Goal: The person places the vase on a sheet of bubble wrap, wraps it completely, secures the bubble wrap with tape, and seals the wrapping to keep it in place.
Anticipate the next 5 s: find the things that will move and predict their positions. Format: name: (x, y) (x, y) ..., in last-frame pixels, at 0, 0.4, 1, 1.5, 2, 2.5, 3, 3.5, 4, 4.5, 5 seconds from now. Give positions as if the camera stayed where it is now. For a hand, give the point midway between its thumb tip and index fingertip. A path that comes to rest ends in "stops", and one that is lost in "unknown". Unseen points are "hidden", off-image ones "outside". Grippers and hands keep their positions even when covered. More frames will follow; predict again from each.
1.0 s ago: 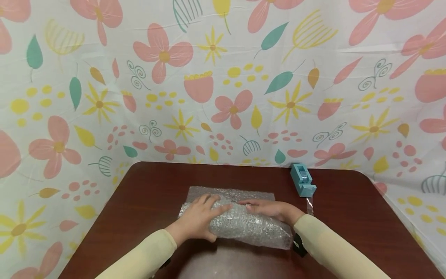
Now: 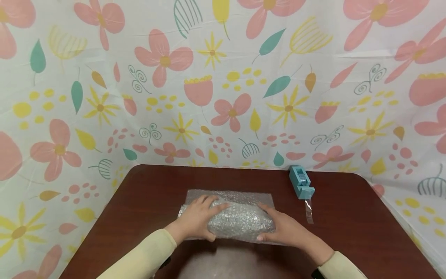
bubble-wrapped vase: (233, 219) (235, 220) (234, 218) (234, 216) (234, 214) (235, 213) stops
left hand: (230, 221) (233, 220) (234, 214) (234, 209) (234, 209) (237, 207) (235, 214) (231, 219) (233, 215) stops
right hand: (264, 220) (262, 218) (252, 222) (252, 219) (253, 216) (254, 214) (253, 215) (253, 215) (251, 213) stops

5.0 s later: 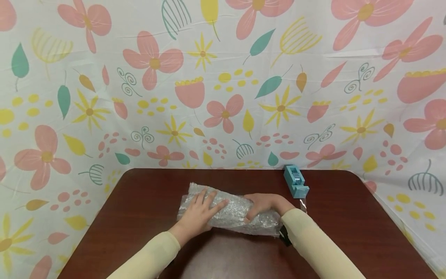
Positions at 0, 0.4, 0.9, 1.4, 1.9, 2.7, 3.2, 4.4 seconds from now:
left hand: (228, 215) (227, 220) (228, 217) (228, 214) (228, 211) (230, 206) (230, 200) (229, 210)

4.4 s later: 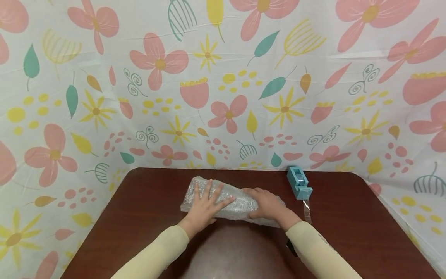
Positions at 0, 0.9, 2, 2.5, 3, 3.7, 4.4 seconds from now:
bubble-wrapped vase: (233, 203) (232, 202) (232, 218) (231, 215) (231, 213) stops
left hand: (232, 210) (233, 208) (231, 220) (231, 215) (231, 213) (232, 212) (233, 206)
right hand: (252, 204) (252, 202) (250, 216) (248, 211) (254, 205) (249, 218) (253, 211)

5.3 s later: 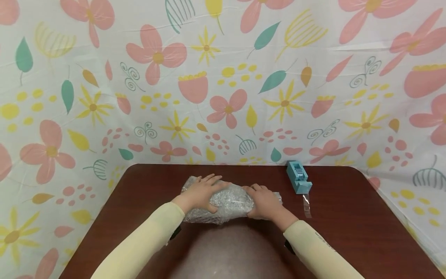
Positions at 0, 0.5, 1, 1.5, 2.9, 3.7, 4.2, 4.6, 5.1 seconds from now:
bubble-wrapped vase: (231, 202) (230, 201) (228, 199) (228, 198) (229, 200) (227, 214) (226, 214) (227, 211) (227, 207)
left hand: (231, 197) (231, 199) (230, 198) (226, 206) (229, 201) (224, 212) (225, 211) (225, 207) (224, 203)
right hand: (252, 201) (253, 200) (252, 199) (252, 199) (253, 198) (249, 212) (249, 211) (248, 204) (241, 209)

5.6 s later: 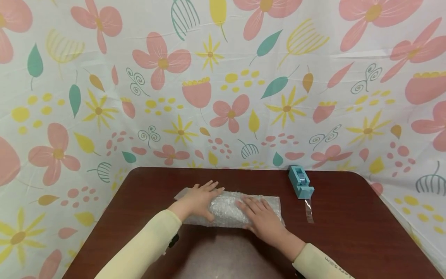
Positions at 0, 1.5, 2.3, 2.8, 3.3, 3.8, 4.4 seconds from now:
left hand: (227, 204) (230, 200) (231, 201) (226, 208) (226, 208) (229, 212) (232, 212)
right hand: (247, 215) (256, 205) (254, 214) (255, 213) (256, 208) (259, 201) (259, 196)

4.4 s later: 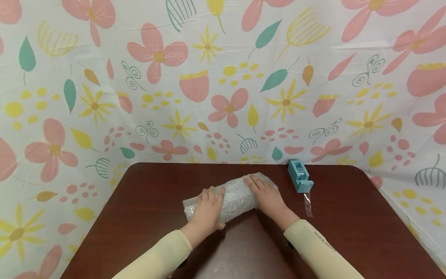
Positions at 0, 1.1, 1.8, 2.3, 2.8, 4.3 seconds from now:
bubble-wrapped vase: (232, 198) (236, 209) stops
left hand: (231, 207) (248, 214) (248, 222) (253, 226) stops
right hand: (258, 191) (256, 183) (249, 181) (245, 180) (242, 180) (264, 178)

